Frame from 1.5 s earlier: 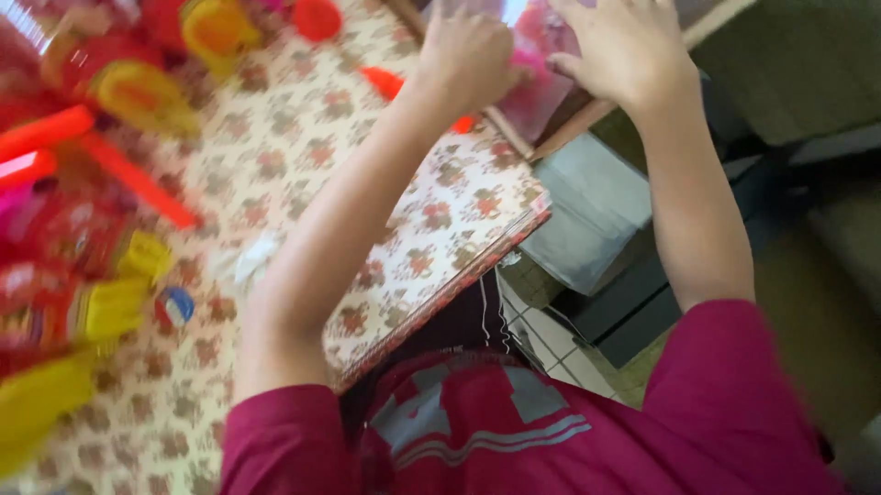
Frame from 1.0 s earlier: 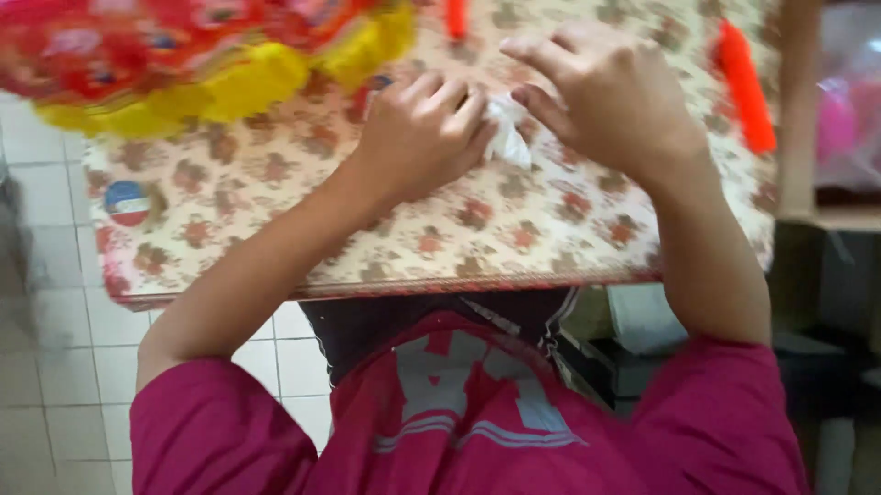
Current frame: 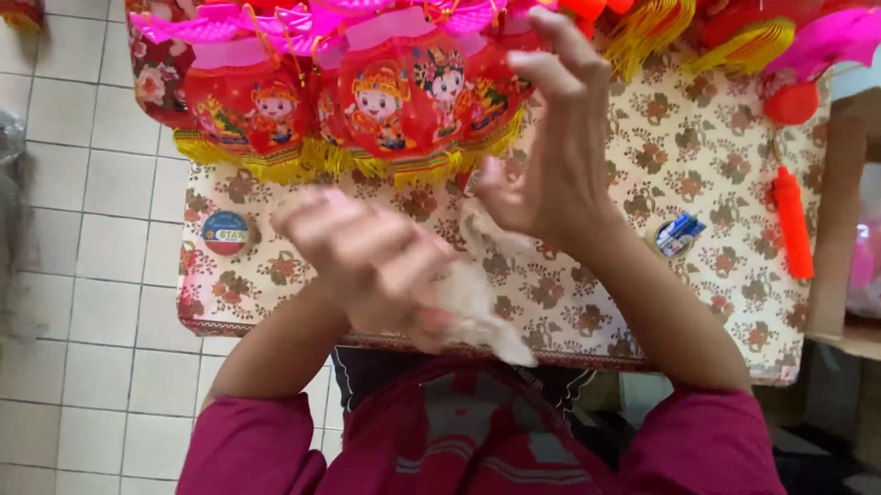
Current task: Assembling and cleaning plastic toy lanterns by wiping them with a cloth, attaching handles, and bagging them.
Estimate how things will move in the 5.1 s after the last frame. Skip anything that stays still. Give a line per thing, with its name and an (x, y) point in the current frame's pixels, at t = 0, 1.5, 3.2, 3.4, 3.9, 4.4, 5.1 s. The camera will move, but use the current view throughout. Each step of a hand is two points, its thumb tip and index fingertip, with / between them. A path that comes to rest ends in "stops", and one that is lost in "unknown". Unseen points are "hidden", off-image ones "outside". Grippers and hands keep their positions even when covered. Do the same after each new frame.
red toy lantern with pink roof: (750, 28) (672, 128) outside (843, 292) (690, 157) (673, 165) (673, 165)
orange-red handle tube: hidden hidden (541, 242) (525, 256) (488, 207) (551, 223) (535, 238)
orange-red conical handle cap: hidden hidden (662, 305) (668, 270) (568, 197) hidden hidden
white wiping cloth: (475, 309) hidden (532, 279) stops
left hand: (429, 306)/(430, 245) (458, 390)/(462, 397) (553, 252)/(590, 245) (526, 273)/(563, 231) (504, 217)/(506, 193) (527, 235)/(542, 227) (527, 227)/(517, 230)
right hand: (478, 150)/(517, 65) (759, 146)/(770, 125) outside (862, 350)/outside (708, 173)/(719, 120) (565, 224)/(561, 197) (560, 243)/(563, 228)

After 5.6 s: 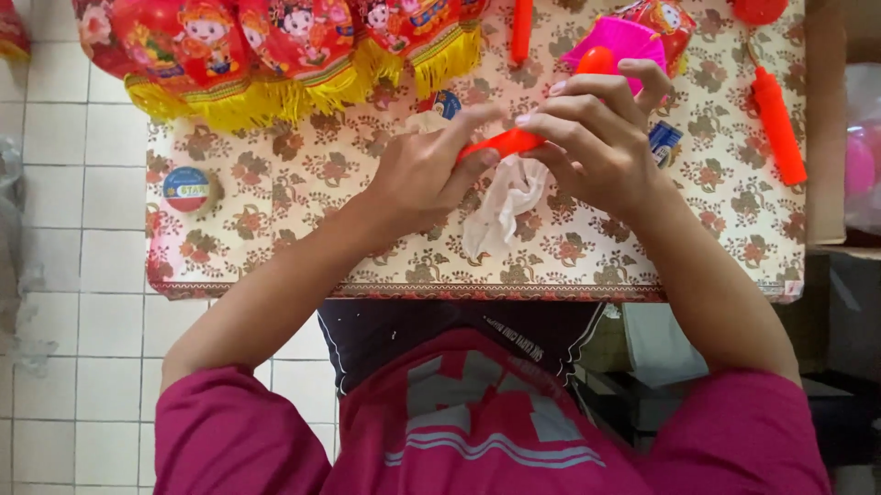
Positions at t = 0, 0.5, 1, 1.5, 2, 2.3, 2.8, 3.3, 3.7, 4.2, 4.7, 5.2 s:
orange-red handle tube: (489, 147) (483, 152) (492, 139) (492, 149) (486, 162) (425, 94) (478, 165) (489, 160) (491, 162) (485, 156) (491, 167) (490, 166)
orange-red conical handle cap: (529, 139) (514, 146) hidden hidden hidden (519, 123) stops
blue and white battery: (658, 139) (658, 139) (658, 139) (658, 139) (658, 139) (658, 139) (649, 133) (566, 154) (528, 150) hidden hidden hidden
blue and white battery: (668, 144) (668, 144) (668, 144) (668, 144) (668, 144) (668, 144) (668, 144) (668, 144) (668, 144) (668, 144) (666, 108) (535, 164)
left hand: (496, 153)/(501, 129) (496, 157)/(501, 138) (486, 130)/(497, 126) (485, 143)/(487, 144) (499, 176)/(500, 143) (442, 119)/(456, 83) (502, 181)/(512, 152) (513, 180)/(518, 129) (515, 180)/(522, 124) (503, 162)/(510, 139) (510, 174)/(517, 150) (518, 186)/(525, 139)
right hand: (513, 143)/(521, 121) (508, 132)/(512, 140) (505, 131)/(509, 131) (499, 150)/(501, 135) (553, 122)/(535, 94) unknown

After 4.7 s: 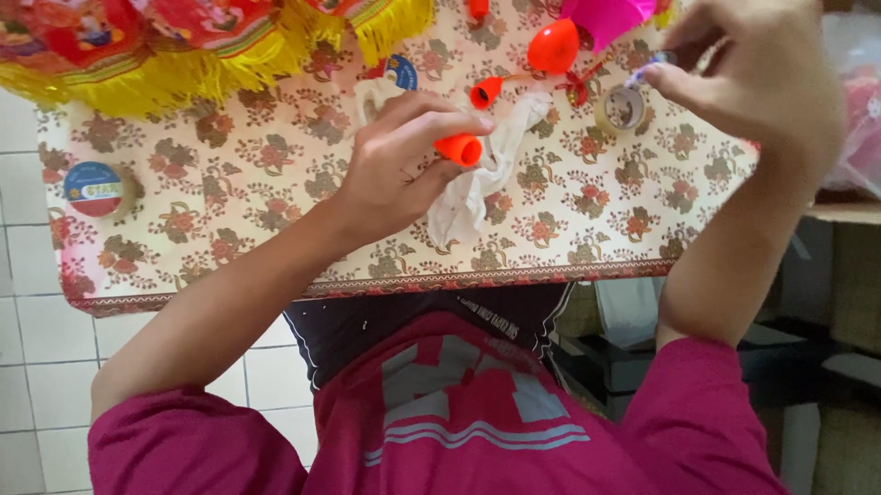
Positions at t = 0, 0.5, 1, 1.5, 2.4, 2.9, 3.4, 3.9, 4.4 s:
orange-red handle tube: (457, 148) (456, 146) (384, 112) (438, 125) (433, 152) (452, 139) (451, 131) (445, 132) (447, 137)
orange-red conical handle cap: (485, 92) (485, 92) (485, 92) (530, 73) (472, 147) (479, 136) (488, 130) (496, 132) (499, 133)
blue and white battery: (647, 70) (506, 143) (397, 107) (454, 115) hidden hidden hidden hidden hidden
left hand: (479, 154)/(486, 128) (489, 167)/(495, 113) (411, 115)/(412, 135) (460, 136)/(456, 104) (454, 161)/(447, 146) (447, 123)/(430, 140) (457, 140)/(448, 124) (461, 135)/(444, 121) (456, 131)/(429, 132)
right hand: (646, 66)/(661, 53) (521, 155)/(546, 153) (507, 88)/(495, 66) (516, 76)/(538, 54) (472, 151)/(468, 150) (470, 142)/(477, 132) (477, 138)/(484, 122) (487, 148)/(491, 121) (488, 150)/(491, 118)

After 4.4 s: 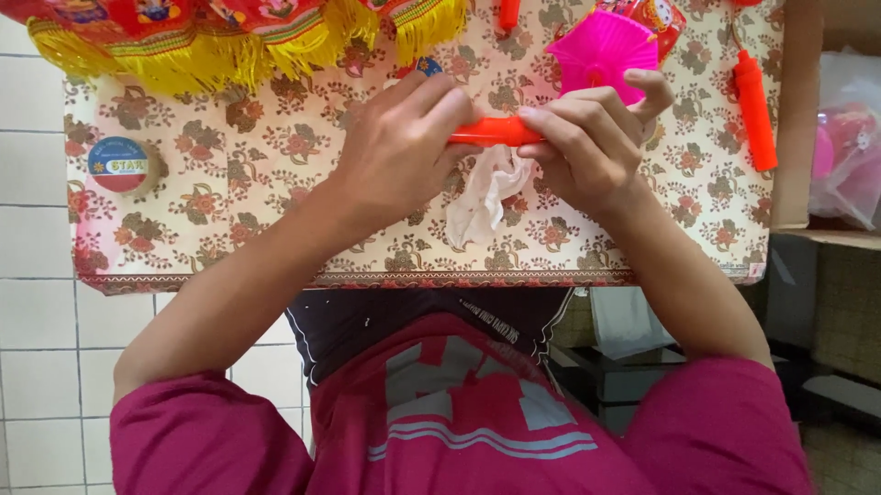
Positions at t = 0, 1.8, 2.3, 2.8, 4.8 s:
red toy lantern with pink roof: (619, 44) hidden (618, 52) (632, 49) (670, 23)
orange-red handle tube: (475, 132) (441, 102) (436, 89) (435, 75) (458, 108)
orange-red conical handle cap: (526, 131) (486, 34) (474, 31) (474, 8) (507, 93)
left hand: (482, 128)/(458, 126) (438, 88)/(474, 56) (444, 70)/(479, 73) (434, 65)/(470, 62) (474, 120)/(467, 86)

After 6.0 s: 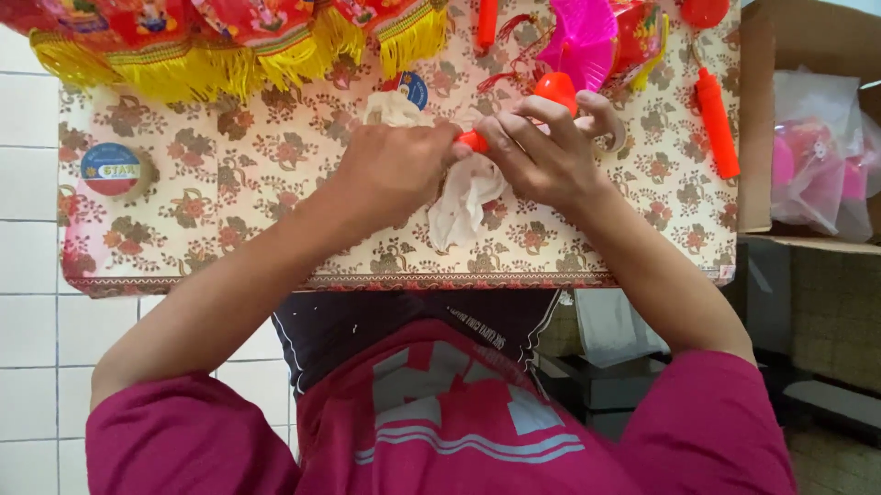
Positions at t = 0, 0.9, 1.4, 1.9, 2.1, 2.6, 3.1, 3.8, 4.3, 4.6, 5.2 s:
orange-red handle tube: (465, 142) (465, 133) (463, 136) (456, 134) (465, 139) (459, 130) (446, 117) (476, 148) (446, 91) (446, 105) (441, 91)
orange-red conical handle cap: (483, 140) (497, 135) (498, 132) (492, 134) (492, 138) (508, 129) (488, 118) (503, 119) stops
blue and white battery: hidden hidden hidden hidden hidden (504, 128) (502, 92) (586, 119) (641, 125) (652, 111) (652, 111)
left hand: (468, 152)/(445, 144) (479, 148)/(452, 117) (483, 149)/(454, 120) (474, 151)/(448, 123) (464, 131)/(441, 138) (456, 121)/(443, 129) (450, 113)/(467, 84) (474, 151)/(488, 137) (441, 106)/(444, 66) (453, 112)/(461, 80) (489, 116)/(485, 119)
right hand: (464, 130)/(484, 127) (480, 122)/(494, 115) (480, 122)/(496, 113) (484, 111)/(491, 115) (471, 123)/(489, 123) (492, 106)/(506, 109) (479, 139)/(490, 97) (548, 104)/(548, 103) (626, 106)/(618, 106) (617, 62)/(610, 77) (501, 129)/(457, 118)

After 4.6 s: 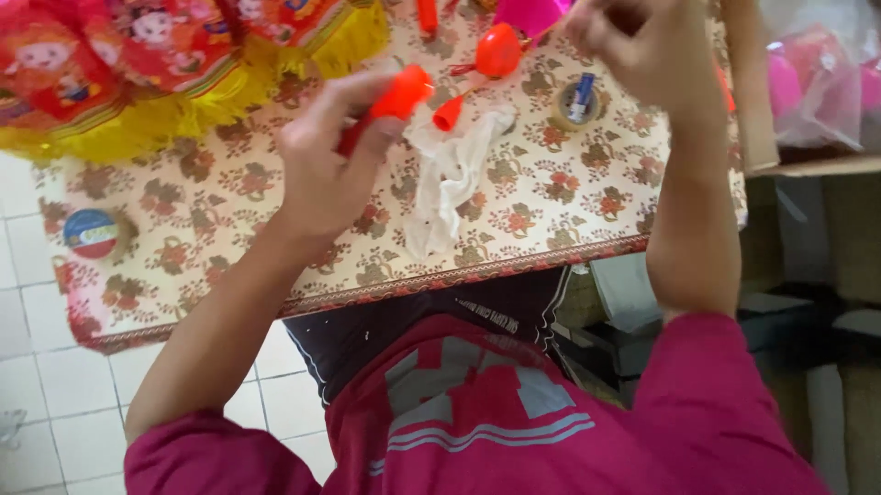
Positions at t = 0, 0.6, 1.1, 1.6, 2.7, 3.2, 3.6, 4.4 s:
orange-red handle tube: (385, 107) (373, 95) (444, 99) (400, 91) (401, 99) (407, 115) (424, 130) (418, 119)
orange-red conical handle cap: (449, 113) (449, 113) (449, 113) (449, 113) (449, 113) (471, 80) (468, 106) (461, 107)
left hand: (395, 113)/(394, 78) (429, 111)/(427, 115) (463, 108)/(397, 70) (386, 106)/(350, 82) (401, 114)/(393, 88) (413, 122)/(405, 104) (420, 134)/(423, 115) (420, 134)/(412, 98)
right hand: (569, 18)/(565, 35) (451, 119)/(407, 115) (450, 145)/(413, 154) (469, 87)/(446, 71) (496, 60)/(497, 72) (457, 89)/(480, 71) (448, 108)/(468, 100) (449, 137)/(463, 98)

